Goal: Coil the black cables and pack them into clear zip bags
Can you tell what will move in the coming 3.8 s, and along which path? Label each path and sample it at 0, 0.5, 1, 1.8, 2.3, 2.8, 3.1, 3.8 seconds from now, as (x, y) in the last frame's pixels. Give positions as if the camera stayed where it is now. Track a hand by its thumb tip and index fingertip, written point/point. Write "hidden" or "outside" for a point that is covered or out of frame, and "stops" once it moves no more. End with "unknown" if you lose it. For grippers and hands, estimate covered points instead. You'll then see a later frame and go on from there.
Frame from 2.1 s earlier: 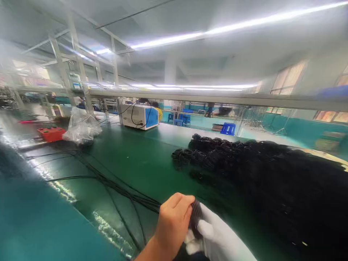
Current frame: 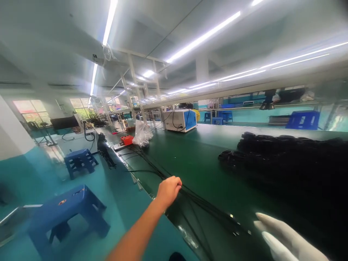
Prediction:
black cable: (180, 188) (200, 181) (258, 207) outside (319, 246) outside (330, 238) (314, 247)
left hand: (180, 186)/(183, 187) (198, 180)/(203, 181) (249, 191)/(255, 192) (259, 221)/(261, 224) (293, 222)/(292, 227) unknown

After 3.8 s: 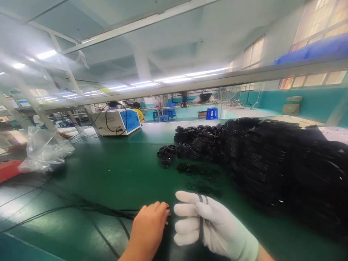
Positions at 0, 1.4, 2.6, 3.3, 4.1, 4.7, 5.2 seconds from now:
black cable: (202, 219) (197, 220) (197, 212) (182, 251) (183, 249) (187, 256) outside
left hand: (165, 214)/(168, 217) (171, 212)/(174, 221) (168, 237)/(175, 238) (178, 239)/(173, 233) (177, 240)/(179, 231) (175, 251)/(184, 246) (188, 257)/(200, 243)
right hand: (200, 206)/(190, 202) (195, 204)/(187, 201) (192, 200)/(184, 193) (176, 249)/(164, 248) (179, 257)/outside outside unknown

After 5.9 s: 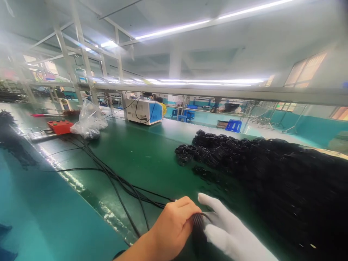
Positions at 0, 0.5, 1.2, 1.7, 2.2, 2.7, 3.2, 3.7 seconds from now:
black cable: (198, 225) (198, 225) (198, 226) (198, 225) (204, 220) (198, 225) (199, 224) (232, 201)
left hand: (193, 216)/(206, 221) (191, 214)/(204, 221) (192, 216)/(194, 210) (191, 213)/(191, 212) (191, 224)/(193, 221) (188, 212)/(194, 211) (190, 213)/(193, 214) (195, 195)/(196, 191)
right hand: (213, 227)/(203, 197) (196, 252)/(187, 220) (193, 233)/(185, 226) (189, 234)/(185, 231) (200, 214)/(192, 214) (190, 231)/(183, 226) (190, 233)/(184, 225) (222, 196)/(216, 192)

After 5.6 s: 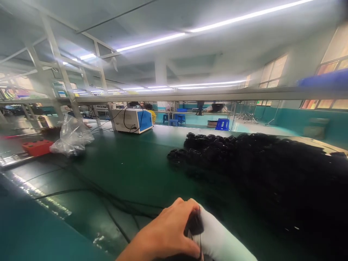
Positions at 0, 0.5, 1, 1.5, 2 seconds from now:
black cable: (195, 225) (204, 225) (209, 225) (195, 213) (191, 217)
small black elastic band: (200, 243) (195, 241) (203, 225) hidden hidden
left hand: (200, 257)/(200, 219) (184, 229)/(187, 241) (200, 211)/(194, 211) (184, 212)/(192, 207) (180, 210)/(193, 200)
right hand: (188, 243)/(183, 207) (193, 252)/(190, 221) (209, 247)/(196, 217) (189, 220)/(189, 195) (193, 234)/(183, 206)

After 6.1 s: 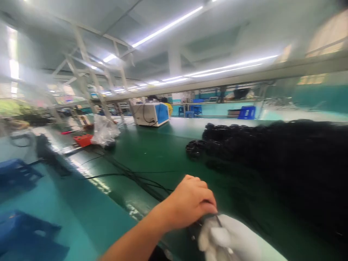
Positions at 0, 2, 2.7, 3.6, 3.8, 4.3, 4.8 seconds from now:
black cable: (217, 220) (238, 199) (236, 206) (230, 211) (233, 198) (221, 230) (223, 203)
left hand: (217, 210)/(215, 214) (210, 210)/(206, 217) (200, 199)/(201, 206) (201, 191)/(205, 198) (202, 207)/(203, 213) (211, 218)/(210, 214) (200, 199)/(205, 206)
right hand: (210, 227)/(204, 247) (241, 180)/(238, 187) (246, 200)/(220, 187) (239, 201)/(222, 194) (234, 186)/(223, 180) (218, 224)/(210, 225) (224, 192)/(215, 186)

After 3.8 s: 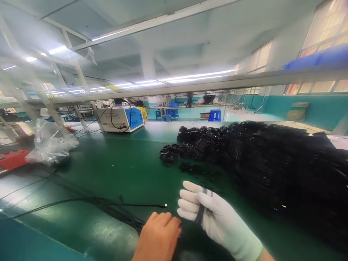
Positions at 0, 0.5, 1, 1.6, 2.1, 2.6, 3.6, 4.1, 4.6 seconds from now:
black cable: (202, 207) (190, 252) (194, 215) (200, 210) (185, 239) (187, 256) (188, 248) (194, 257) (184, 241)
left hand: (175, 224)/(177, 231) (182, 237)/(180, 233) (173, 215)/(178, 221) (179, 239)/(181, 251) (182, 229)/(177, 224) (179, 231)/(178, 238) (177, 241)/(183, 240) (186, 247)/(201, 237) (180, 226)/(191, 227)
right hand: (200, 197)/(191, 191) (185, 248)/(178, 249) (192, 205)/(184, 199) (194, 199)/(186, 190) (179, 244)/(167, 242) (184, 246)/(173, 255) outside unknown

